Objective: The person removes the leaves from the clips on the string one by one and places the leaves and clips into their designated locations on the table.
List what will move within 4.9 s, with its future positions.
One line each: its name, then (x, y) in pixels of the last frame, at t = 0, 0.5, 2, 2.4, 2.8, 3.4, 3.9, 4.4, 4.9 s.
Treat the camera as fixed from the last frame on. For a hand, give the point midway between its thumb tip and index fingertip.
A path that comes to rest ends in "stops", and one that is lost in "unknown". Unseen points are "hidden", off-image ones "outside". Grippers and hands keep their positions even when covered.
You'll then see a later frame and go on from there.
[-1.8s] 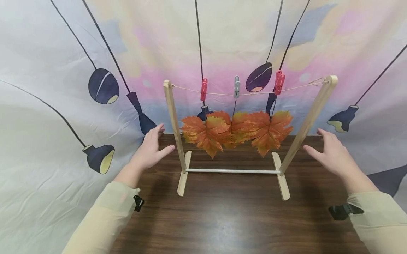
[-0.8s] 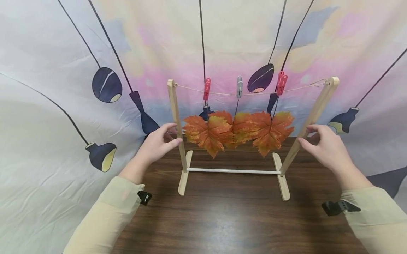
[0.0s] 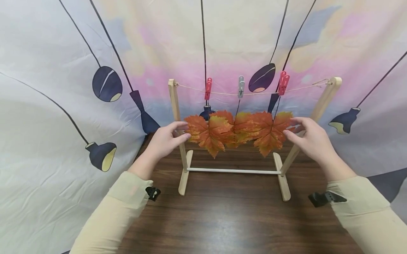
left hand: (184, 129) (189, 122) (203, 114) (205, 112) (206, 110) (206, 108) stops
right hand: (283, 126) (268, 121) (235, 111) (224, 107) (216, 100) (211, 91) (208, 87) (205, 81) (201, 79)

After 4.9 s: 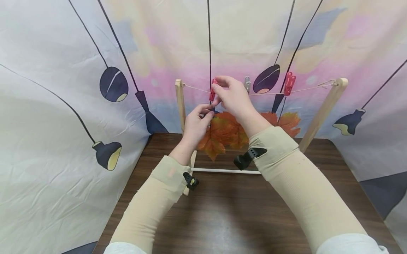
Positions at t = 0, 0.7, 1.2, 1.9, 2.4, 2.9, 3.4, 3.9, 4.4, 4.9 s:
orange maple leaf: (214, 136) (214, 136) (214, 136) (214, 134) (214, 136) (214, 140) (213, 141) (213, 142) (214, 146) (213, 149)
red clothespin: (213, 90) (214, 89) (215, 88) (218, 85) (217, 84) (217, 85) (219, 90) (219, 96) (222, 100) (223, 107)
left hand: (208, 108) (208, 108) (208, 107) (207, 108) (208, 109) (207, 110) (206, 111) (205, 113) (204, 115) (203, 119)
right hand: (208, 80) (209, 82) (211, 81) (215, 79) (214, 79) (213, 81) (214, 87) (214, 92) (217, 96) (218, 101)

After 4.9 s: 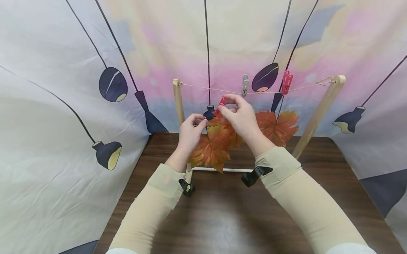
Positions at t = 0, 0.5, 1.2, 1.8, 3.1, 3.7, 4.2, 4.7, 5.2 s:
orange maple leaf: (211, 148) (210, 150) (210, 152) (211, 155) (211, 161) (211, 163) (212, 166) (211, 169) (210, 174)
red clothespin: (221, 106) (222, 111) (224, 115) (227, 119) (231, 129) (233, 133) (233, 136) (234, 139) (237, 141)
left hand: (201, 119) (200, 121) (199, 125) (200, 127) (198, 134) (198, 136) (198, 139) (197, 143) (197, 149)
right hand: (215, 100) (216, 106) (219, 110) (221, 115) (227, 124) (230, 128) (230, 131) (230, 135) (234, 137)

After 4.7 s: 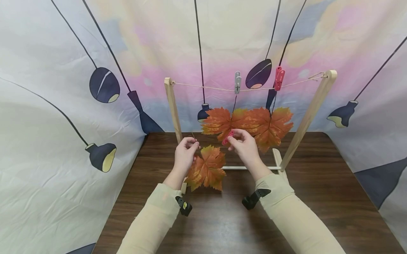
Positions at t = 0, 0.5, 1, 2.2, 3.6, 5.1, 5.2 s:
orange maple leaf: (207, 168) (206, 173) (205, 178) (206, 186) stops
red clothespin: (228, 138) (231, 139) (235, 142) (244, 151) (254, 159) (257, 168) (257, 168)
left hand: (192, 142) (192, 149) (192, 153) (187, 162) (184, 163) stops
right hand: (225, 134) (229, 135) (232, 138) (243, 147) (252, 156) (255, 165) (255, 165)

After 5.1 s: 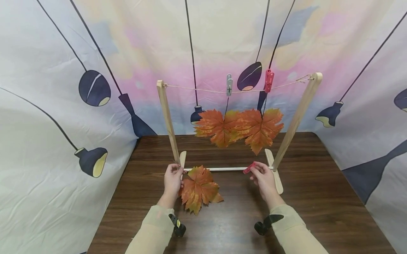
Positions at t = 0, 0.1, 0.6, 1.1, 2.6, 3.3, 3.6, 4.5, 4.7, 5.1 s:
red clothespin: (250, 168) (250, 168) (251, 171) (252, 174) (255, 183) (254, 184) (256, 184) stops
left hand: (176, 168) (176, 168) (174, 170) (173, 173) (171, 182) (170, 183) stops
right hand: (248, 166) (248, 166) (249, 168) (250, 174) (253, 183) (253, 184) (256, 186) stops

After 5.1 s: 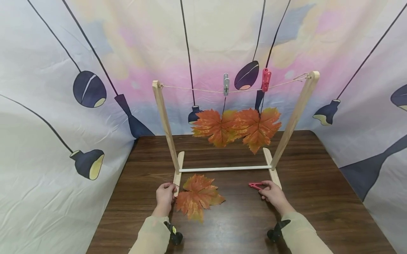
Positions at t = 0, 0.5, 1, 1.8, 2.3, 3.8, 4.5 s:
left hand: (168, 186) (168, 186) (166, 185) (169, 180) (174, 177) (184, 161) (185, 156)
right hand: (256, 188) (256, 188) (256, 187) (256, 185) (256, 182) (248, 167) (249, 162)

